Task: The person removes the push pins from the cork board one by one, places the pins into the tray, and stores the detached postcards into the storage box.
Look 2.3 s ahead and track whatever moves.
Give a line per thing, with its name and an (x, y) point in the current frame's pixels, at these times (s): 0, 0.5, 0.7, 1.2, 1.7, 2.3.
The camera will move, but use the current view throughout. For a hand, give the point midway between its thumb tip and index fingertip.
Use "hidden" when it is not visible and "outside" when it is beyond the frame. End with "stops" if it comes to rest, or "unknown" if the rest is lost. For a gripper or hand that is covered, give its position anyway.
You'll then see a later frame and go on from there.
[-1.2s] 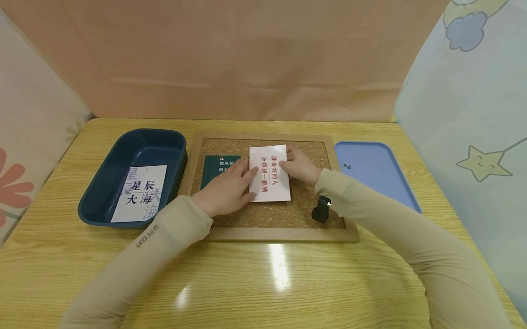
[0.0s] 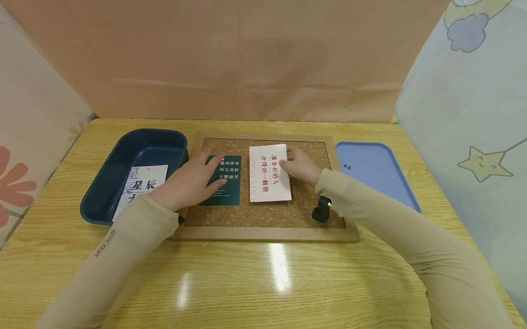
left hand: (227, 168) (208, 163) (200, 163) (180, 164) (157, 166) (128, 173)

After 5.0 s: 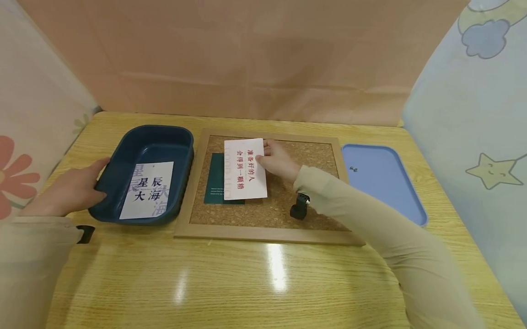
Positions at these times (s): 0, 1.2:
white postcard with red text: (245, 168) (224, 163)
right hand: (259, 152) (238, 146)

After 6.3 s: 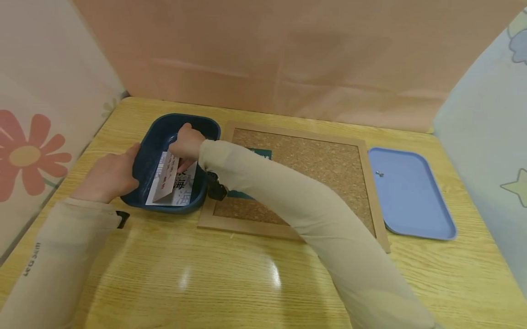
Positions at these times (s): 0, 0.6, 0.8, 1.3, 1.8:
right hand: (179, 137) (178, 142) (175, 150) (176, 155) (179, 156)

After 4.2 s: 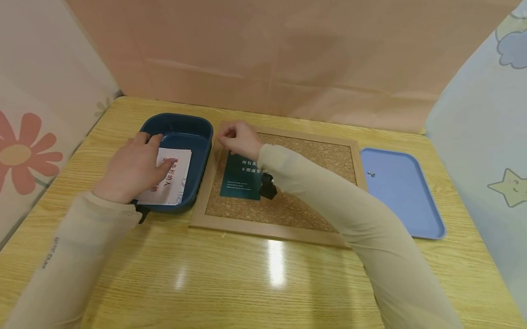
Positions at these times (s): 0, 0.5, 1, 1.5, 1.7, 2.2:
left hand: (165, 149) (179, 150) (196, 152) (211, 154) (217, 156) (231, 166)
right hand: (220, 139) (231, 140) (238, 144) (244, 146) stops

